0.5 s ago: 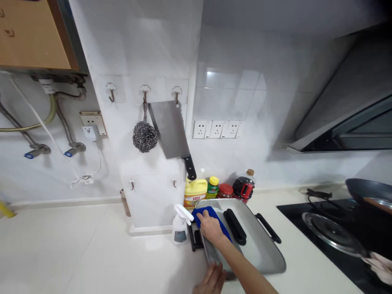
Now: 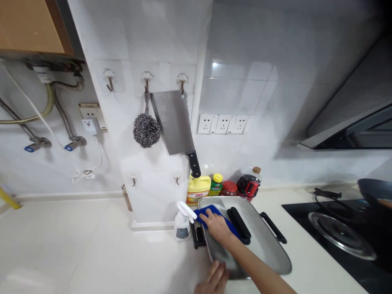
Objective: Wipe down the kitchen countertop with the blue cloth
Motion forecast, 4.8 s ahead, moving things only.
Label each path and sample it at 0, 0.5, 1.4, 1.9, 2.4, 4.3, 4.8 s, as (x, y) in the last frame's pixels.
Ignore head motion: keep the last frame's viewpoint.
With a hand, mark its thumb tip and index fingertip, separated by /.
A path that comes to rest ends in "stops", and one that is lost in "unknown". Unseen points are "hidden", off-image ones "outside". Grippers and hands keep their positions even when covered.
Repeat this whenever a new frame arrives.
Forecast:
blue cloth: (216, 220) (211, 207) (232, 251) (243, 278) (265, 277) (264, 216) (252, 208)
left hand: (216, 288)/(229, 272) outside/(228, 273) (197, 276)/(202, 256) (212, 272)/(221, 249) (211, 275)/(228, 254) unknown
right hand: (211, 222)/(201, 218) (205, 207)/(198, 204) (220, 262)/(211, 255) outside/(235, 269) (276, 289)/(266, 264) (245, 205)/(236, 198) (239, 205)/(229, 197)

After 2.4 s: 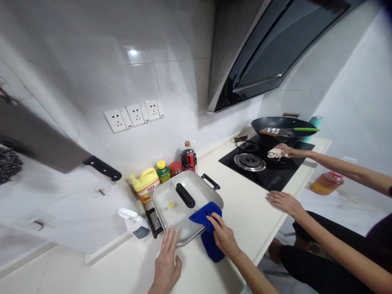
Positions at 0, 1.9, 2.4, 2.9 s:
blue cloth: (209, 227) (203, 181) (194, 179) (207, 183)
right hand: (218, 230)/(208, 217) (189, 180)/(182, 177) (184, 182)/(176, 180) (200, 184)/(195, 179)

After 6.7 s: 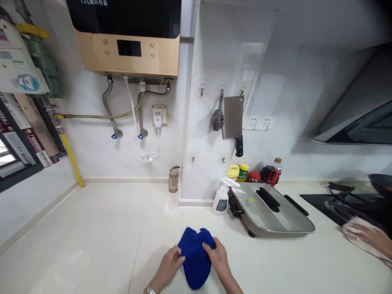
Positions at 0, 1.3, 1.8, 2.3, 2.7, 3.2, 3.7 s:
blue cloth: (196, 256) (175, 248) (175, 228) (134, 223) (123, 244) (172, 258) (200, 261)
left hand: (184, 256)/(180, 257) (196, 283)/(195, 252) (194, 239)/(193, 222) (151, 224)/(149, 213) (144, 246)/(141, 231) (192, 293)/(193, 261) outside/(222, 266)

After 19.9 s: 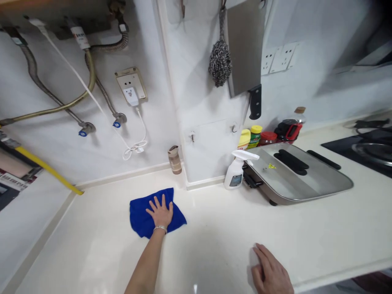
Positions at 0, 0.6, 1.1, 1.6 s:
blue cloth: (156, 214) (197, 226) (221, 260) (190, 255)
left hand: (170, 203)/(162, 196) (216, 229)/(211, 210) (253, 281)/(246, 249) (206, 251)/(206, 232)

